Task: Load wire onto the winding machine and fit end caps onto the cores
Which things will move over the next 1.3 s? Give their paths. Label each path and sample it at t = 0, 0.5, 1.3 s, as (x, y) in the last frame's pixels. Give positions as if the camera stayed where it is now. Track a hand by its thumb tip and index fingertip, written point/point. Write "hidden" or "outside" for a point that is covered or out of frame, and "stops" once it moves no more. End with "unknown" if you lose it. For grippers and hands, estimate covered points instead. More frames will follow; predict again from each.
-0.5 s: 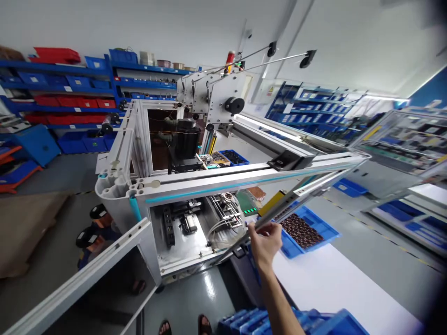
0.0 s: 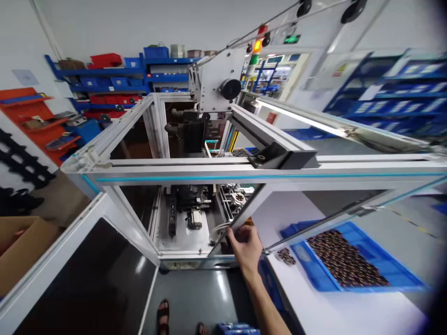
aluminium-framed tinted machine door: (304, 216) (276, 213) (260, 189)
aluminium-framed tinted machine door: (87, 277) (152, 243) (165, 196)
right hand: (230, 229)/(240, 234) (263, 269)/(260, 270) outside

